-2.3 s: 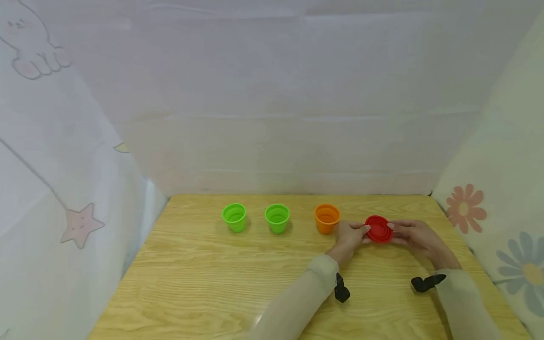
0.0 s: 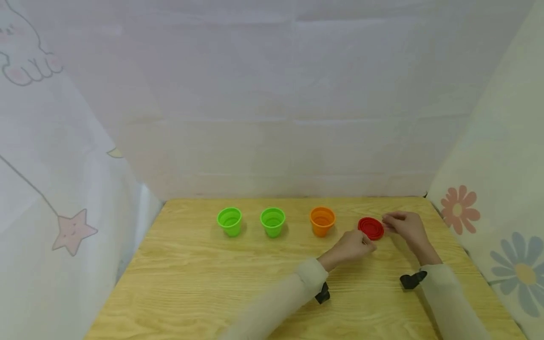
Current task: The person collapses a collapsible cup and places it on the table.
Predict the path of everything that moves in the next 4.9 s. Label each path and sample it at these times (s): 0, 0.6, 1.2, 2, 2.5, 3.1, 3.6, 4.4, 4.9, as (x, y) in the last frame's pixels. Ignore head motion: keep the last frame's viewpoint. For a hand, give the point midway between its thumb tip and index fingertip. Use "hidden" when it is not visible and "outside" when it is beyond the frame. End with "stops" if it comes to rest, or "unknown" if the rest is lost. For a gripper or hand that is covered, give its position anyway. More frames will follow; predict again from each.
orange collapsible cup: (322, 221) (322, 221) (322, 221) (323, 221) (322, 224) (312, 233) (301, 247) (297, 265) (296, 264)
left hand: (363, 250) (318, 229) (305, 222) (310, 220) (311, 222) (300, 232) (289, 245) (286, 254) (282, 254)
right hand: (377, 215) (348, 220) (330, 221) (319, 222) (319, 226) (309, 235) (301, 248) (296, 251) (294, 254)

